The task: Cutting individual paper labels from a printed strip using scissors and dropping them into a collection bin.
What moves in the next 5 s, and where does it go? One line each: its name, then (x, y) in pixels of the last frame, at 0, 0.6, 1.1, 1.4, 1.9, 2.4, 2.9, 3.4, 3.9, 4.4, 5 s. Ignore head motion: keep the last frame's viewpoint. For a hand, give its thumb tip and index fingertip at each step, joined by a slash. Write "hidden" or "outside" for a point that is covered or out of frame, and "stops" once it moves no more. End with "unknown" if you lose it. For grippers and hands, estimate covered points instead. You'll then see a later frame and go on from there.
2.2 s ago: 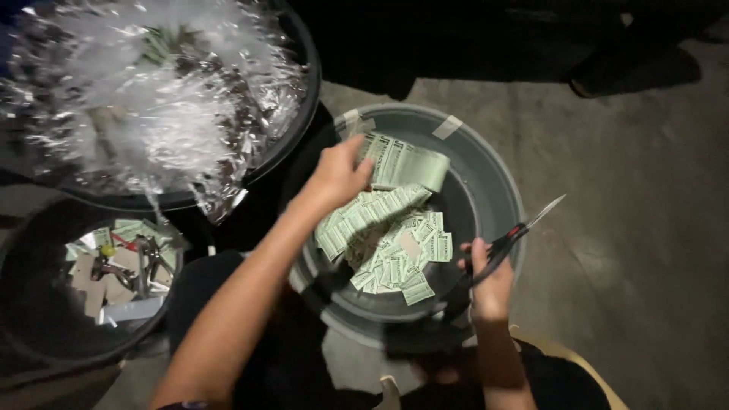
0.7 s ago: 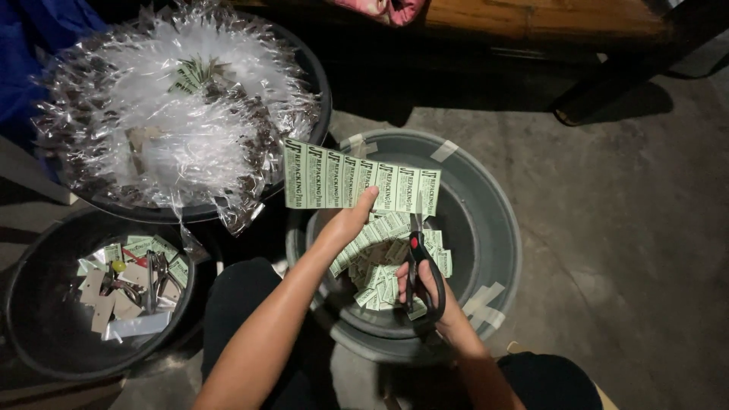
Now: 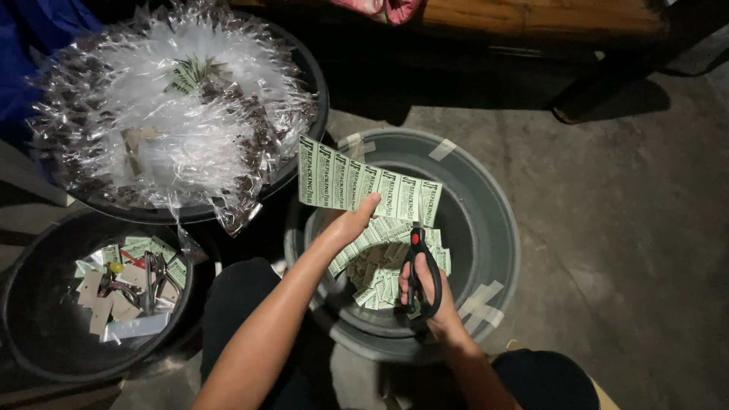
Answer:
black scissors with red pivot: (418, 253) (413, 256) (402, 257) (402, 259) (408, 254) (423, 249) (398, 259) (405, 255) (415, 253) (395, 263) (393, 261)
green printed label strip: (369, 187) (343, 181) (357, 188) (357, 190) (368, 194) (362, 185) (354, 176) (364, 183) (378, 198) (346, 179) (366, 191)
left hand: (380, 199)/(372, 228) (369, 188)/(369, 221) (380, 191)/(376, 198) (381, 193)/(377, 200) (390, 203)/(382, 227) (385, 187)/(371, 201) (357, 173)/(362, 217) (366, 180)/(368, 225) (379, 196)/(362, 200) (359, 178)/(366, 220) (375, 189)/(380, 232)
right hand: (419, 252)/(401, 276) (419, 255)/(391, 273) (412, 260)/(382, 277) (405, 260)/(386, 280) (411, 255)/(393, 278) (427, 245)/(405, 268) (407, 264)/(377, 276) (408, 256)/(389, 279) (422, 252)/(396, 272) (407, 266)/(373, 283) (402, 263)/(376, 284)

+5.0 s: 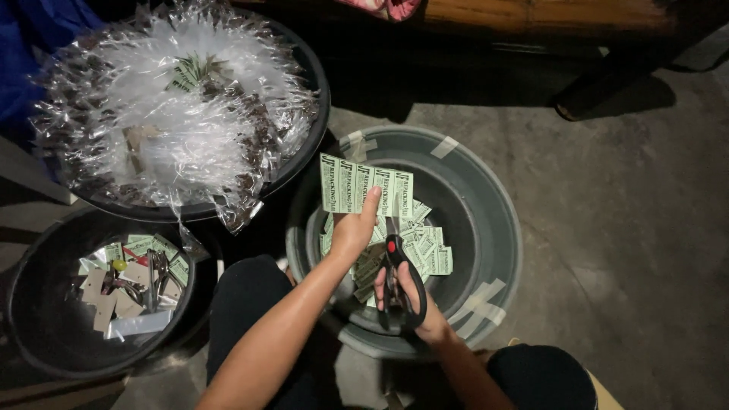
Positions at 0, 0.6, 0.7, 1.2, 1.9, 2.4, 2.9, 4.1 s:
black scissors with red pivot: (394, 260) (401, 256) (408, 252) (421, 248) (399, 257) (404, 255) (417, 250) (399, 259)
green printed label strip: (367, 189) (375, 194) (384, 201) (384, 193) (379, 185) (390, 196) (395, 206) (392, 205)
left hand: (376, 188)/(381, 231) (387, 196)/(387, 237) (392, 203)/(390, 239) (372, 181)/(367, 199) (363, 179)/(366, 188) (370, 188)/(373, 206) (383, 199)/(375, 198) (388, 202)/(388, 223)
right hand: (403, 262)/(376, 282) (409, 257)/(388, 277) (415, 254)/(388, 272) (425, 248)/(403, 270) (410, 262)/(376, 278) (410, 259)/(387, 275) (422, 246)/(399, 268) (403, 259)/(383, 281)

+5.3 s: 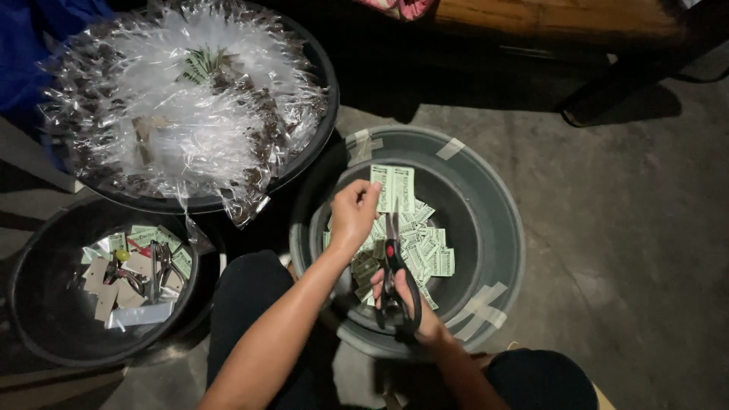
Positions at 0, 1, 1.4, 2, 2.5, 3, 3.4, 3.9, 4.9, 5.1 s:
black scissors with red pivot: (392, 263) (408, 256) (445, 251) (464, 281) (486, 254) (495, 242) (441, 251) (413, 260) (433, 246) (438, 245)
green printed label strip: (392, 189) (407, 211) (422, 233) hidden hidden hidden hidden hidden hidden hidden
green printed label strip: hidden hidden (354, 228) (350, 232) (368, 199) (431, 226) (322, 170) (344, 185) (363, 173) (365, 178)
left hand: (375, 184)/(372, 207) (398, 207)/(391, 226) (416, 219)/(405, 226) (350, 271)/(340, 254) (355, 233)/(348, 221) (434, 249)/(422, 234) (384, 186)/(380, 231) (398, 192)/(400, 227) (395, 187)/(389, 206) (379, 174)/(368, 189)
right hand: (400, 270)/(372, 281) (414, 257)/(392, 276) (448, 256)/(422, 278) (465, 299)/(438, 312) (475, 264)/(455, 289) (444, 244)/(454, 234) (441, 258)/(420, 263) (416, 263)/(395, 280) (439, 245)/(412, 265) (438, 246)/(418, 265)

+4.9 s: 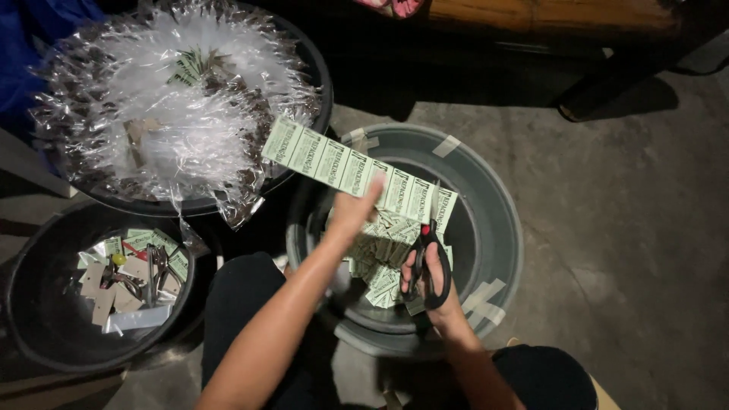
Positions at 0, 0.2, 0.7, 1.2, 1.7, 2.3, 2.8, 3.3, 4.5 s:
black scissors with red pivot: (427, 244) (432, 243) (404, 253) (410, 251) (421, 245) (396, 256) (402, 253) (413, 248) (402, 253)
green printed label strip: (354, 172) (356, 177) (346, 173) (367, 182) (373, 191) (351, 181) (369, 190) (374, 198) (373, 185)
left hand: (388, 186)/(383, 205) (371, 172)/(361, 188) (367, 167)/(352, 186) (384, 180)/(368, 225) (391, 192)/(354, 208) (372, 180)/(371, 227) (383, 191)/(368, 200) (404, 206)/(381, 205) (369, 181)/(372, 207)
right hand: (433, 243)/(407, 263) (432, 243)/(413, 264) (413, 257)/(382, 267) (413, 250)/(390, 272) (423, 243)/(404, 266) (405, 260)/(378, 275) (407, 256)/(385, 277) (420, 243)/(395, 267) (405, 256)/(386, 277)

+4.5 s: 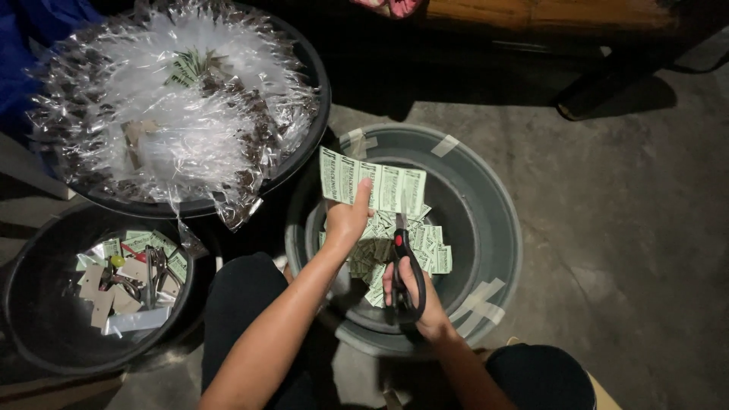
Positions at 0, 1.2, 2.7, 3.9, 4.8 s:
green printed label strip: (372, 186) (369, 189) (378, 172) (403, 200) (390, 188)
left hand: (369, 182)/(372, 207) (376, 186)/(388, 224) (357, 178)/(361, 185) (380, 197)/(382, 204) (380, 192)/(377, 209)
right hand: (405, 256)/(386, 277) (399, 263)/(375, 280) (411, 260)/(380, 271) (413, 250)/(393, 272) (399, 264)/(370, 277)

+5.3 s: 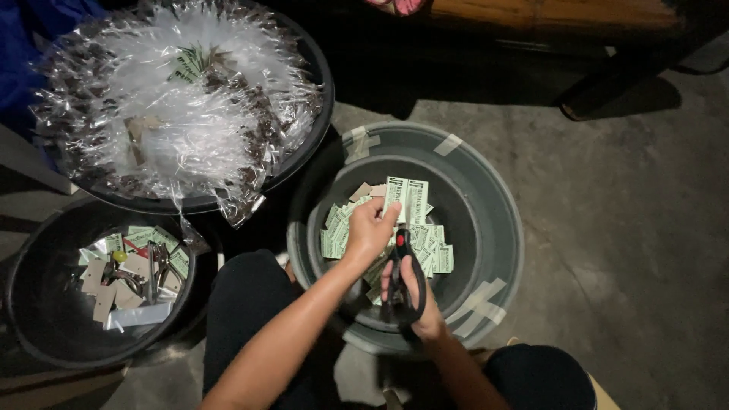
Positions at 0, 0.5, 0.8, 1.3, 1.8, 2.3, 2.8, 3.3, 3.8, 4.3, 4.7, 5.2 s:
black scissors with red pivot: (402, 254) (416, 250) (457, 252) (471, 315) (468, 296) (466, 255) (481, 239) (438, 244) (411, 253) (413, 252) (416, 250) (426, 246)
green printed label strip: hidden hidden hidden (369, 257) (381, 257) (364, 187) (390, 212) (339, 168) (324, 166) (350, 171) (362, 180) (372, 185)
left hand: (396, 204)/(379, 223) (406, 221)/(405, 226) (405, 212)/(386, 210) (358, 245)/(337, 254) (387, 254)/(379, 261) (353, 188)/(348, 185) (356, 198)/(348, 209) (381, 187)/(376, 223) (361, 172)/(369, 209) (377, 185)/(375, 225) (383, 192)/(377, 229) (392, 210)/(386, 237)
right hand: (408, 257)/(385, 272) (414, 253)/(396, 274) (453, 261)/(431, 272) (466, 353)/(441, 347) (462, 319)/(439, 329) (444, 262)/(434, 278) (473, 236)/(457, 233) (424, 250)/(411, 262) (416, 261)/(392, 273) (416, 257)/(395, 273) (421, 255)/(394, 271) (427, 244)/(404, 264)

